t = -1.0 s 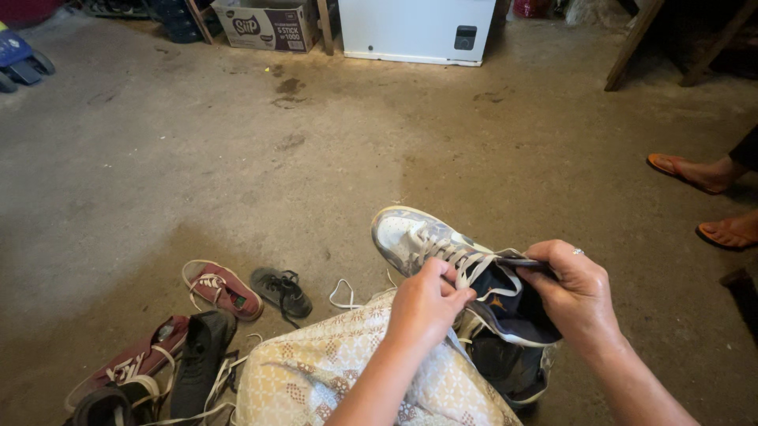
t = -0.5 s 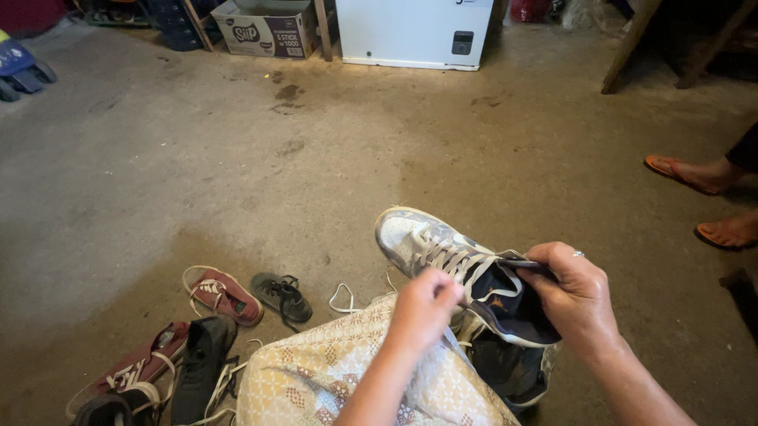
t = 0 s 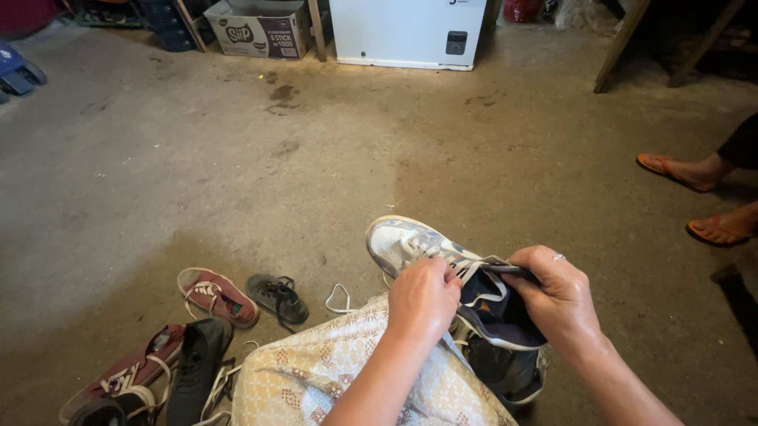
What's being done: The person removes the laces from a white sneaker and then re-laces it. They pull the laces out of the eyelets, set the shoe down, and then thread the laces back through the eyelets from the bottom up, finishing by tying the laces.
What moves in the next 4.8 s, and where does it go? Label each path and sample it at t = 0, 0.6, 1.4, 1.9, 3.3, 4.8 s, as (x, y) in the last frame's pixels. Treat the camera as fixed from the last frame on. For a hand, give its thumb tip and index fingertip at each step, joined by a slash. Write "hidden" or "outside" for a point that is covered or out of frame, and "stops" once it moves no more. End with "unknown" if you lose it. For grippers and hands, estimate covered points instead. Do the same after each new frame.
white and grey sneaker with laces: (457, 275) (453, 267) (458, 267) (467, 260) (484, 276) (491, 289)
left hand: (457, 279)/(447, 281) (481, 303)/(451, 304) (466, 314)/(467, 302) (457, 310)/(448, 299) (464, 330)/(457, 310) (470, 322)/(467, 305)
right hand: (509, 279)/(513, 268) (509, 275)/(513, 269) (516, 276)/(521, 268) (480, 310)/(478, 287) (490, 268)/(492, 262) (513, 256)/(509, 243)

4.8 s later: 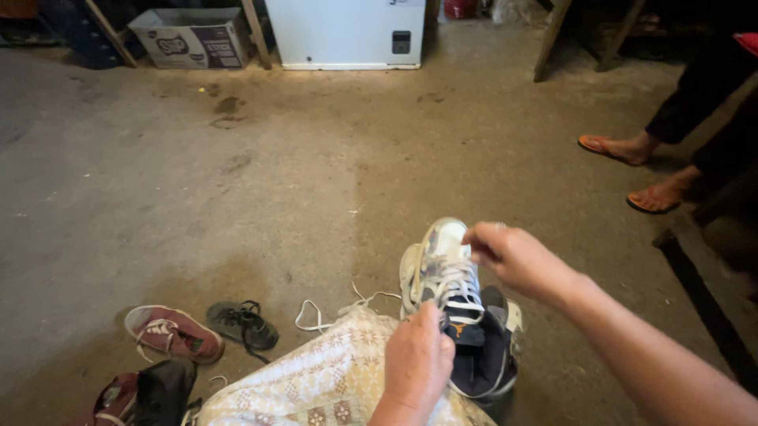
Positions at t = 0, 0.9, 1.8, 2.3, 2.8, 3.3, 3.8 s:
white and grey sneaker with laces: (459, 298) (454, 303) (446, 311) (472, 304) (447, 311) (436, 308) (411, 298)
left hand: (443, 334)/(438, 318) (444, 337)/(435, 323) (444, 336)/(431, 325) (449, 342)/(434, 324) (444, 335)/(431, 321) (434, 304)/(415, 297) (418, 294)/(410, 293)
right hand: (476, 261)/(471, 248) (471, 312)/(469, 306) (479, 332)/(460, 320) (492, 388)/(495, 372) (485, 316)/(484, 289) (467, 307)/(465, 292) (441, 299)/(437, 285)

